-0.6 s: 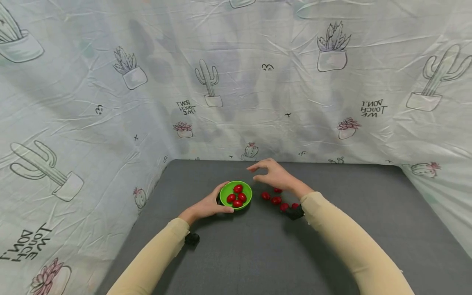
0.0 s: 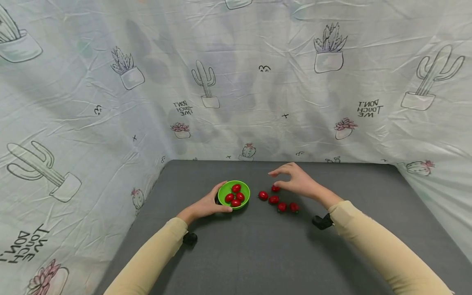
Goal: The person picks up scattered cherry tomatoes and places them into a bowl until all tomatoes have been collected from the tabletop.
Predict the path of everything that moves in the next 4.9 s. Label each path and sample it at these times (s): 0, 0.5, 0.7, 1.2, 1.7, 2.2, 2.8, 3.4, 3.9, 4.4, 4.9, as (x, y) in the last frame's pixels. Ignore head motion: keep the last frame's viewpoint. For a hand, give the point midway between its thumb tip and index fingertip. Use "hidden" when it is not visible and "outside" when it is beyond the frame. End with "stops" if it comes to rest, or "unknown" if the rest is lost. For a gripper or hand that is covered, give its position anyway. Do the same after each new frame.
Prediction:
red cherry tomato: (294, 207) (294, 207) (294, 207) (294, 207) (294, 207) (294, 207) (298, 209) (297, 210) (297, 208) (296, 202) (291, 193)
right hand: (270, 180) (282, 188) (285, 193) (291, 202) (291, 209) (290, 209) (297, 210) (294, 211) (295, 210) (295, 204) (289, 194)

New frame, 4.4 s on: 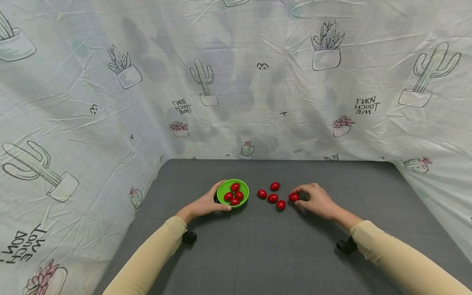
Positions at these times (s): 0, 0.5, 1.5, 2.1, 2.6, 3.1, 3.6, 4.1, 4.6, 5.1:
red cherry tomato: (294, 197) (288, 188) (263, 179) (248, 182) (241, 188) (241, 199) stops
right hand: (293, 199) (286, 189) (261, 180) (245, 183) (239, 189) (238, 194) (242, 187) (252, 179) (268, 173) (275, 175)

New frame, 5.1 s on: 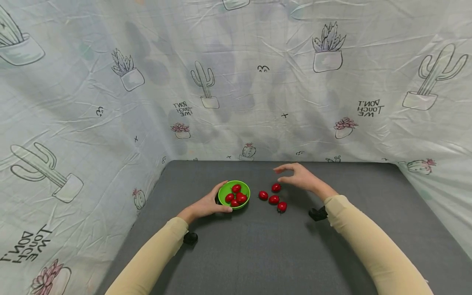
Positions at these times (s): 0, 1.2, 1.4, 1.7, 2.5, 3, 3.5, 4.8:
red cherry tomato: (276, 188) (276, 188) (276, 188) (276, 188) (275, 183) (268, 178) (258, 177) (233, 186)
right hand: (275, 176) (273, 186) (273, 187) (273, 188) (272, 184) (266, 180) (255, 179) (229, 188)

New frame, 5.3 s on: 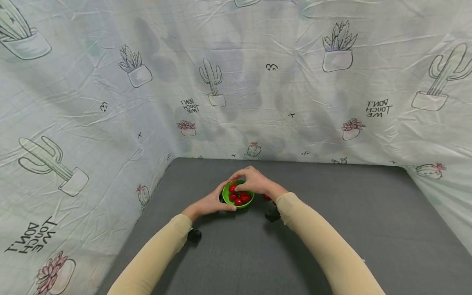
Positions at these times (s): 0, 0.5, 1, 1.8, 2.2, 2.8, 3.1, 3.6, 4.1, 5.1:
red cherry tomato: (288, 207) (288, 207) (288, 207) (288, 207) (288, 207) (288, 207) (288, 207) (288, 207) (287, 209) (289, 197)
right hand: (229, 186) (237, 185) (251, 181) (276, 186) (284, 190) (288, 201) (287, 204) (286, 208) (286, 211) (285, 200)

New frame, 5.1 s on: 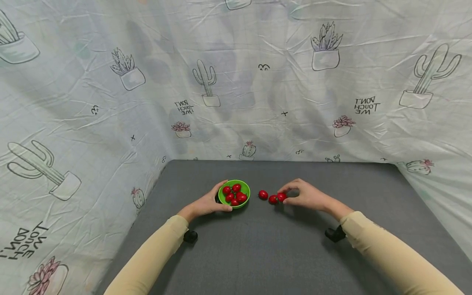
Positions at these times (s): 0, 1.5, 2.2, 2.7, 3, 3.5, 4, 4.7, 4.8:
red cherry tomato: (282, 197) (256, 182) (248, 175) (243, 178) (241, 182) (241, 189) stops
right hand: (279, 199) (252, 185) (244, 178) (240, 180) (239, 183) (239, 185) (243, 182) (258, 178) (260, 178)

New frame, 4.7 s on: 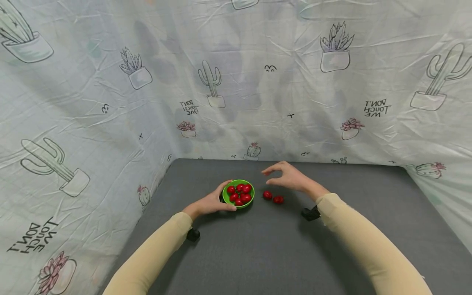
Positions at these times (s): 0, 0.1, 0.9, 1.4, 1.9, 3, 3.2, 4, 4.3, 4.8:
red cherry tomato: (278, 199) (278, 199) (278, 199) (278, 199) (279, 201) (279, 200) (279, 200) (274, 185) (267, 183) (257, 181)
right hand: (263, 179) (264, 179) (275, 195) (277, 201) (277, 202) (277, 202) (277, 202) (271, 188) (264, 185) (254, 184)

